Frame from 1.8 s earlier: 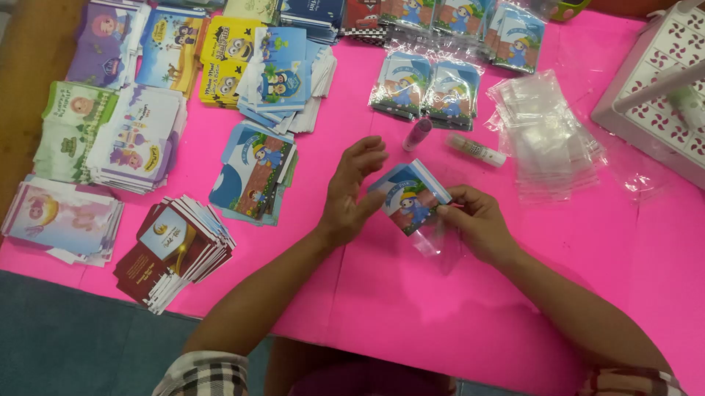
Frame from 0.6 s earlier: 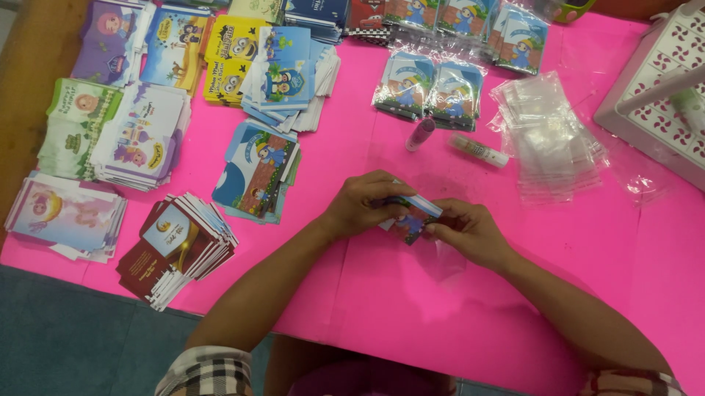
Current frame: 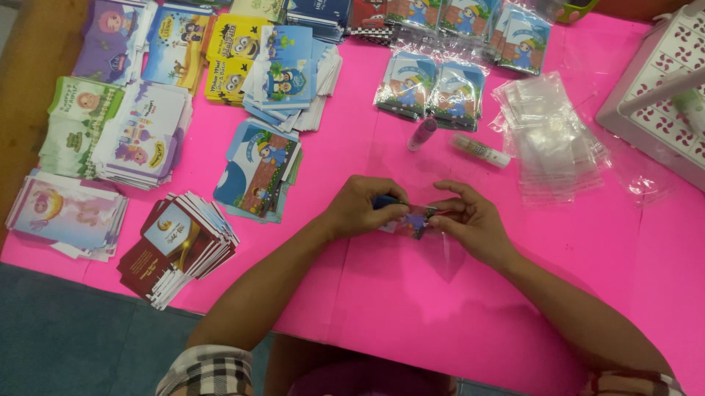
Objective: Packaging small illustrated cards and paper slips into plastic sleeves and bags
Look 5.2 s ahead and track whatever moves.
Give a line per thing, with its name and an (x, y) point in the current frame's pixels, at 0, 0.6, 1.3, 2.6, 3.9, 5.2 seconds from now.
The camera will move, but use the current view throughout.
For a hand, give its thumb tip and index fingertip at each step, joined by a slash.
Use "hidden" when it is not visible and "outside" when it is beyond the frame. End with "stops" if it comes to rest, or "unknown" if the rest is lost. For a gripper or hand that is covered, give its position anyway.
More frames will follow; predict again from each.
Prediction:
blue cartoon paper envelope: (403, 217) (400, 220) (398, 222) (399, 229) (408, 227) (430, 223)
left hand: (407, 209)/(408, 201) (407, 216)/(411, 209) (405, 219)/(407, 213) (410, 226)/(408, 222) (417, 224)/(423, 187) (415, 213)/(419, 193)
right hand: (431, 223)/(435, 185) (427, 230)/(424, 213) (428, 225)/(425, 218) (427, 233)/(423, 225) (424, 238)/(423, 208) (431, 222)/(437, 182)

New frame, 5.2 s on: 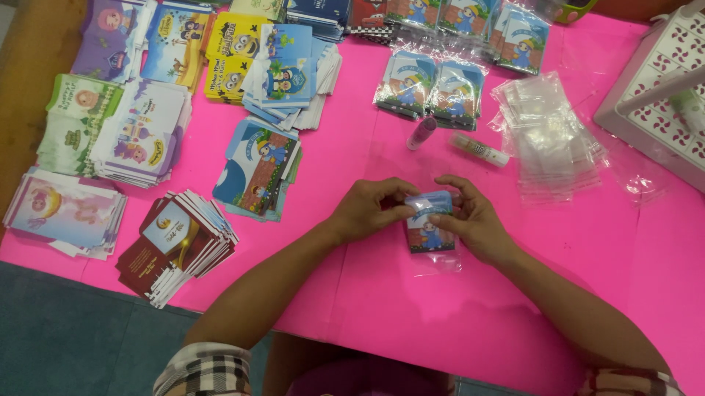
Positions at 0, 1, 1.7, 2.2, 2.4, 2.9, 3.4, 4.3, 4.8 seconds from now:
blue cartoon paper envelope: (430, 222) (429, 228) (429, 236) (425, 235) (425, 235) (428, 234) (431, 227) (369, 125) (411, 88)
clear plastic sleeve: (433, 235) (429, 228) (429, 233) (425, 231) (425, 231) (428, 230) (431, 224) (370, 121) (412, 84)
green and white glue stick: (479, 150) (479, 150) (479, 150) (476, 149) (481, 143) (590, 123) (599, 127) stops
left hand: (414, 212)/(418, 192) (408, 207)/(418, 193) (416, 222)/(422, 206) (411, 210)/(421, 196) (410, 211)/(420, 197) (411, 211)/(419, 201) (411, 207)/(418, 192) (350, 133)/(357, 135) (386, 96)/(378, 74)
right hand: (430, 222)/(437, 182) (428, 231)/(429, 198) (427, 230)/(432, 187) (479, 170)/(490, 141) (499, 155)/(498, 148) (600, 137)/(607, 130) (450, 205)/(447, 186) (441, 207)/(439, 192) (443, 207)/(438, 197)

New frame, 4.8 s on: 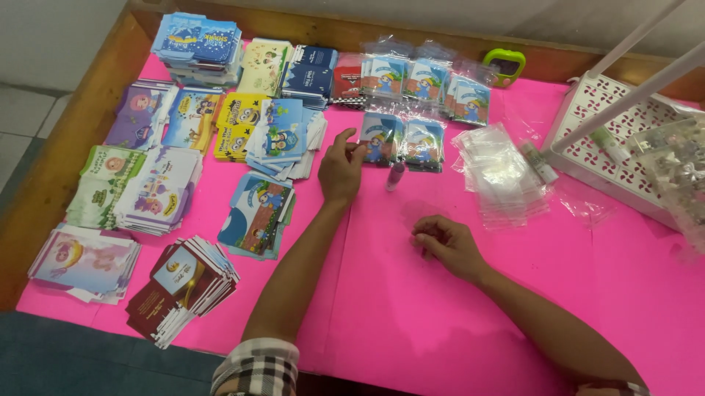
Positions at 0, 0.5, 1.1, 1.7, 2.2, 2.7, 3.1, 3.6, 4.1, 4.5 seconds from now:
purple glue stick: (395, 176) (395, 176) (395, 176) (395, 176) (395, 176) (395, 176) (396, 174) (396, 181) (412, 184) (417, 192)
blue cartoon paper envelope: (254, 215) (254, 215) (254, 215) (249, 212) (324, 231) (400, 232) (401, 227) (400, 228) stops
left hand: (362, 148)/(355, 131) (371, 140)/(365, 141) (314, 163)/(317, 158) (288, 198)/(290, 182) (343, 224)/(360, 204) (402, 199)/(411, 190) (402, 185)/(386, 157) (400, 189)/(396, 166) (418, 193)/(413, 172) (423, 200)/(425, 182)
right hand: (419, 237)/(413, 229) (420, 236)/(415, 229) (421, 236)/(415, 227) (419, 236)/(414, 228) (423, 235)/(417, 219) (432, 217)/(435, 205) (439, 221)/(432, 198) (440, 222)/(429, 201) (439, 228)/(430, 204) (439, 227)/(434, 191)

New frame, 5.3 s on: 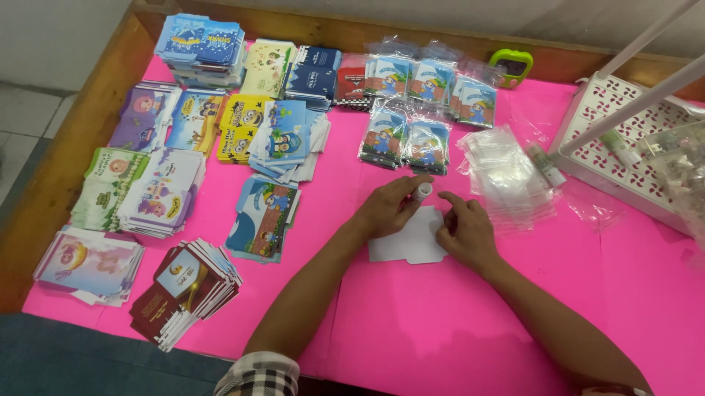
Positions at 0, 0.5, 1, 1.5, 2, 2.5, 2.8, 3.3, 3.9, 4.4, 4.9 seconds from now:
purple glue stick: (421, 194) (413, 195) (428, 208) (448, 234) (448, 221) (434, 197) (432, 192) (403, 173) stops
left hand: (420, 201)/(431, 178) (410, 204)/(422, 185) (435, 216)/(437, 198) (449, 239)/(456, 225) (448, 227)/(447, 213) (435, 203)/(433, 189) (434, 199)/(427, 186) (399, 181)/(401, 155) (410, 182)/(401, 174) (401, 208)/(389, 198) (396, 225)/(394, 212)
right hand: (445, 230)/(441, 195) (444, 229)/(442, 195) (442, 219)/(446, 185) (456, 214)/(458, 180) (458, 214)/(460, 181) (462, 219)/(456, 182) (460, 220)/(450, 185) (455, 225)/(444, 189) (440, 222)/(434, 196) (433, 226)/(433, 198) (435, 226)/(434, 199)

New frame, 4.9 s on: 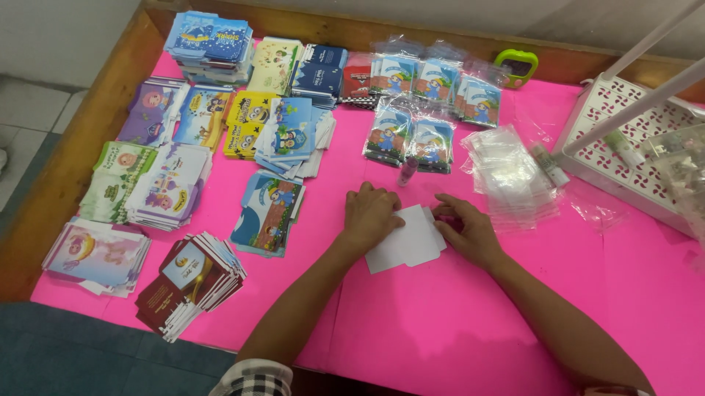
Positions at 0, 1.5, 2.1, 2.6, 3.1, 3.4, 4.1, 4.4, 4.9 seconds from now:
left hand: (399, 222)/(396, 209) (403, 225)/(404, 224) (404, 225)/(409, 222) (405, 223)/(412, 219) (407, 223)/(410, 221) (405, 226)/(406, 224) (387, 238)/(391, 244) (385, 238)/(390, 240) (378, 235)/(389, 219)
right hand: (437, 224)/(436, 196) (436, 224)/(436, 195) (439, 225)/(434, 197) (433, 230)/(433, 199) (431, 244)/(424, 205) (431, 247)/(418, 214) (429, 244)/(417, 222) (430, 244)/(417, 221) (426, 244)/(411, 216)

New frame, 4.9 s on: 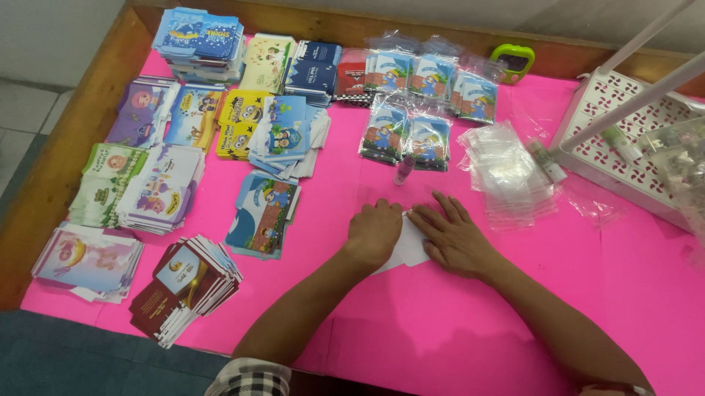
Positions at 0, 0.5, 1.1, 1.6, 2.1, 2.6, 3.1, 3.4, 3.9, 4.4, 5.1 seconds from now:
blue cartoon paper envelope: (399, 240) (397, 242) (399, 242) (416, 235) (415, 236) (417, 237) (416, 236) (416, 237) (412, 239) (409, 247) (408, 220)
clear plastic sleeve: hidden hidden hidden hidden hidden (509, 179) (505, 177) (503, 176) (499, 177) (489, 180) (487, 182)
left hand: (376, 235)/(387, 217) (385, 235)/(383, 219) (396, 229)/(390, 204) (410, 203)/(409, 199) (401, 240)/(408, 223) (408, 266)/(413, 232) (410, 233)/(412, 224) (412, 229)/(429, 226) (408, 232)/(414, 222) (407, 244)/(409, 233) (408, 220)/(415, 217)
right hand: (424, 242)/(409, 215) (426, 244)/(406, 214) (426, 245)/(405, 214) (434, 234)/(422, 202) (428, 231)/(416, 213) (424, 242)/(420, 215) (486, 192)/(486, 181) (486, 190)/(481, 183) (477, 195)/(469, 191) (448, 200)/(466, 175) (469, 195)/(470, 196)

